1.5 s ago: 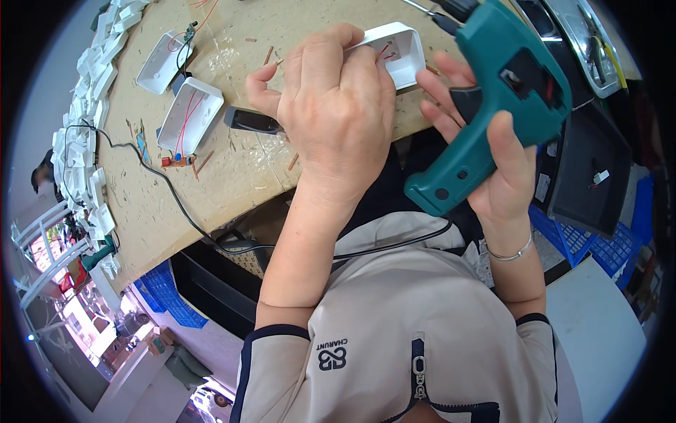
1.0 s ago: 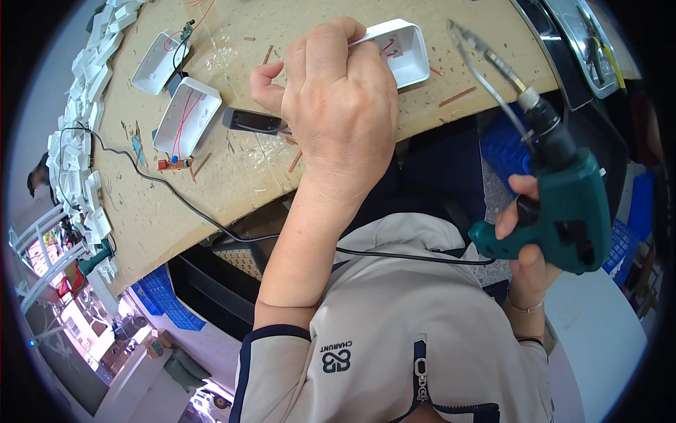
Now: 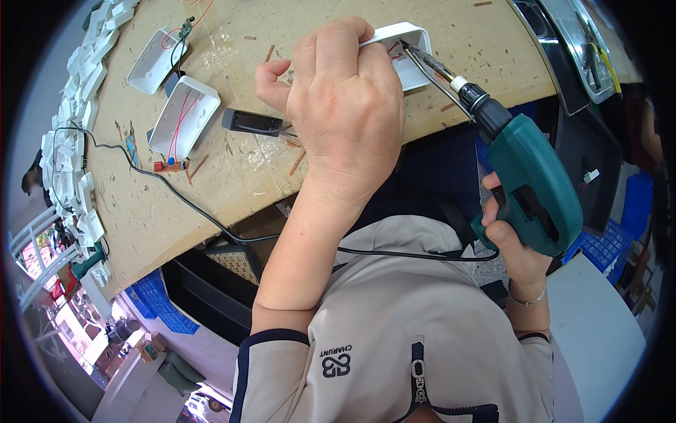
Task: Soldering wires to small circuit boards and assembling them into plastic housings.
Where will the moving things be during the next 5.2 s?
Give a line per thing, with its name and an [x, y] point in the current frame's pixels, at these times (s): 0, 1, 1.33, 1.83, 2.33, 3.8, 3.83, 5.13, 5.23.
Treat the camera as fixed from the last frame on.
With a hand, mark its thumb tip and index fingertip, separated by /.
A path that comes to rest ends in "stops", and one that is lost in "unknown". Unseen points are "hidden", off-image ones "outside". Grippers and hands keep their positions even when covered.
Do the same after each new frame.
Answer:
teal soldering gun: [526, 174] [523, 175] [524, 175] [523, 174] [523, 173] [523, 177] [524, 177] [568, 196] [569, 193]
white plastic housing: [397, 58] [398, 58] [399, 58] [399, 58] hidden [396, 58] [396, 58] [365, 90] [320, 93]
circuit board with black battery and wires: [254, 122] [254, 122] [254, 122] [254, 122] [254, 122] [254, 122] [254, 122] [223, 122] [221, 142]
right hand: [484, 226]/[504, 162] [480, 229]/[498, 186] [483, 233]/[505, 170] [481, 227]/[496, 189] [477, 228]/[494, 183] [478, 235]/[503, 175] [477, 238]/[507, 167] [531, 243]/[556, 163] [532, 240]/[556, 160]

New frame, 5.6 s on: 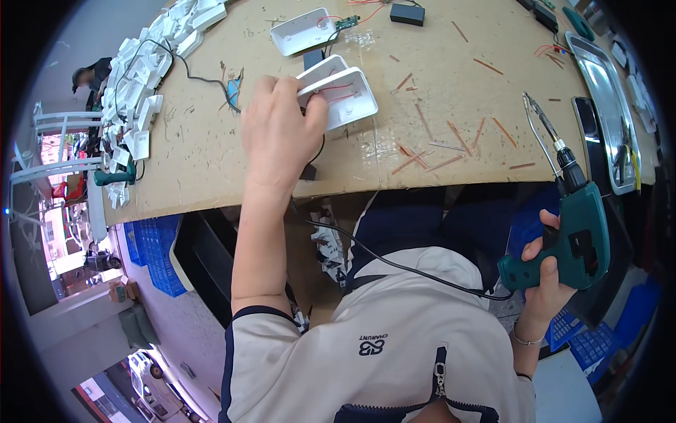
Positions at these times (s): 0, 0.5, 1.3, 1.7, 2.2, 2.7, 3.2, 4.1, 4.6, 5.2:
teal soldering gun: [578, 227] [578, 221] [587, 206] [593, 184] [596, 169] [608, 195] [607, 192] [604, 187] [595, 175] [567, 154]
white plastic housing: [340, 100] [320, 95] [251, 43] stops
white plastic housing: [322, 71] [305, 70] hidden hidden hidden hidden hidden hidden hidden hidden
circuit board with black battery and wires: [307, 171] [295, 167] [274, 74] stops
circuit board with black battery and wires: [407, 14] [407, 14] [407, 14] [413, 19] [435, 33] [435, 33] [435, 33] [442, 59] [427, 91] [404, 137]
white plastic housing: hidden hidden outside outside outside [506, 82] [512, 106] [497, 102] stops
left hand: [309, 98]/[294, 88] [305, 91]/[299, 74] [235, 11]/[213, 4] [405, 7]/[397, 4] outside [489, 75]/[499, 52] [521, 106]/[509, 72] [468, 9]/[468, 14] [447, 48]/[449, 41] [501, 150]/[505, 144]
right hand: [551, 256]/[570, 208] [551, 249]/[569, 203] [569, 235]/[572, 187] [578, 213]/[571, 170] [585, 192]/[575, 157] [594, 224]/[587, 178] unknown

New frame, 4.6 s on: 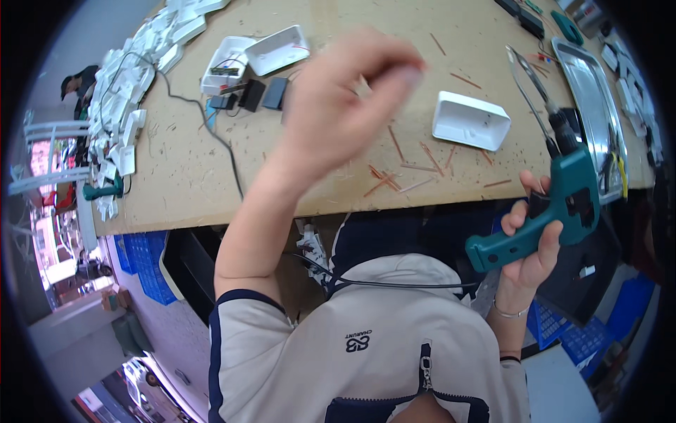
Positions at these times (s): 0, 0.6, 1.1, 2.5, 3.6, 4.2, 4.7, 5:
teal soldering gun: [571, 190] [542, 170] [539, 168] [538, 254] [532, 228] stops
circuit board with black battery and wires: [393, 113] [370, 161] [373, 158] [375, 152] stops
left hand: [409, 73]/[412, 64] [471, 168]/[475, 162] [464, 166]/[469, 160] [469, 124]/[466, 115] stops
right hand: [560, 224]/[544, 172] [538, 199]/[508, 150] [542, 197]/[506, 147] [503, 276]/[522, 236] [496, 255]/[520, 217] [494, 256]/[515, 225] stops

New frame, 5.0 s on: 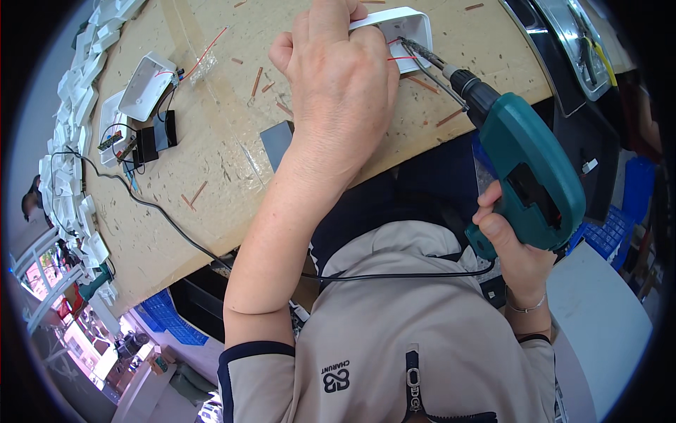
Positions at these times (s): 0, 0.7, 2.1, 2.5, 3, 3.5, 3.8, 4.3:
teal soldering gun: [523, 159] [527, 163] [564, 195] [565, 194] [550, 180] [545, 165] [571, 116] hidden
circuit board with black battery and wires: [276, 144] [277, 145] [273, 148] [276, 150] [284, 149] [287, 146] [284, 149] [299, 145]
right hand: [482, 220]/[501, 172] [485, 224]/[509, 153] [523, 251]/[543, 168] [523, 247]/[533, 167] [511, 231]/[521, 162] [512, 218]/[515, 153] [569, 164]/[515, 90] unknown

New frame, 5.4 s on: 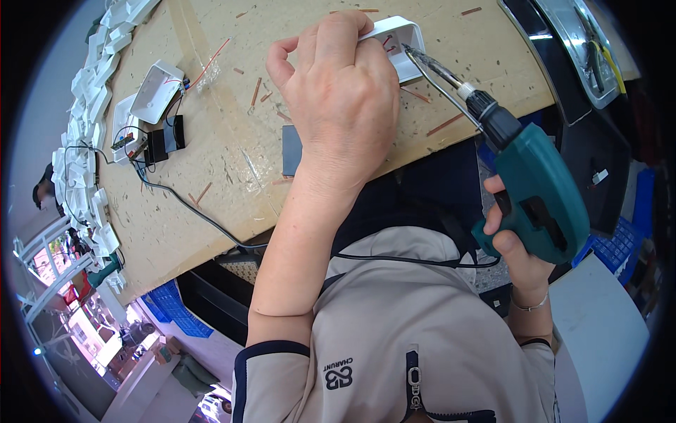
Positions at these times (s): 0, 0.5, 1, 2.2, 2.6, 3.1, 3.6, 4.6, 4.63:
teal soldering gun: [534, 183] [532, 165] [532, 159] [538, 166] [534, 163] [531, 159] [535, 166] stops
left hand: [382, 55]/[379, 47] [384, 55]/[380, 48] [391, 33]/[390, 36] stops
right hand: [497, 234]/[506, 168] [488, 219]/[506, 150] [486, 212]/[503, 170] [487, 223]/[517, 150] [486, 217]/[507, 157] [484, 215]/[505, 163] [486, 219]/[504, 169] [485, 219]/[511, 152] [485, 221]/[513, 147]

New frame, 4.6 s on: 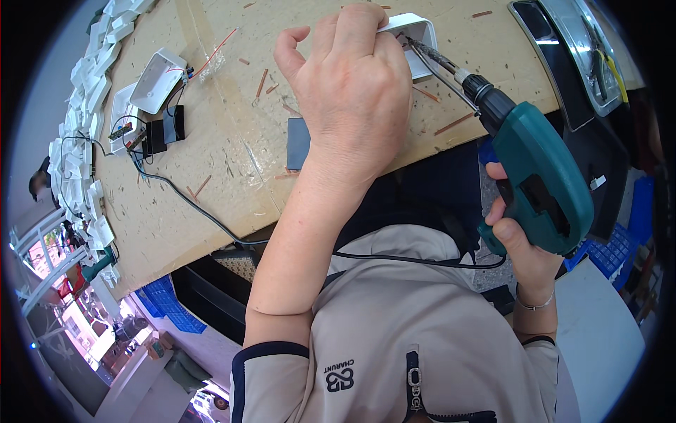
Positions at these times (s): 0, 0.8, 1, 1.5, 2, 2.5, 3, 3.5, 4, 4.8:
teal soldering gun: [538, 167] [567, 190] [575, 189] [589, 183] [570, 173] [587, 141] [586, 128] [592, 155] [596, 163] [593, 147]
circuit board with black battery and wires: [298, 143] [293, 135] [251, 143] [162, 167] [142, 158] [137, 160] [131, 162] [123, 165] stops
white plastic housing: [404, 47] [398, 42] [390, 49] [95, 146] [115, 121] [103, 133] stops
white plastic housing: hidden hidden hidden hidden outside outside outside [365, 52] [399, 54] [399, 54]
left hand: [402, 28]/[401, 30] [406, 39]/[404, 34] [377, 56]/[356, 2] [83, 178]/[96, 127] [122, 120]/[118, 124] outside outside [340, 33]/[302, 9] outside unknown
right hand: [490, 222]/[518, 149] [529, 244]/[543, 164] [541, 240]/[551, 163] [563, 231]/[559, 156] [543, 224]/[540, 149] [578, 194]/[551, 119] [579, 169]/[553, 111] [581, 201]/[559, 131] [583, 211]/[565, 140] [584, 195]/[560, 124]

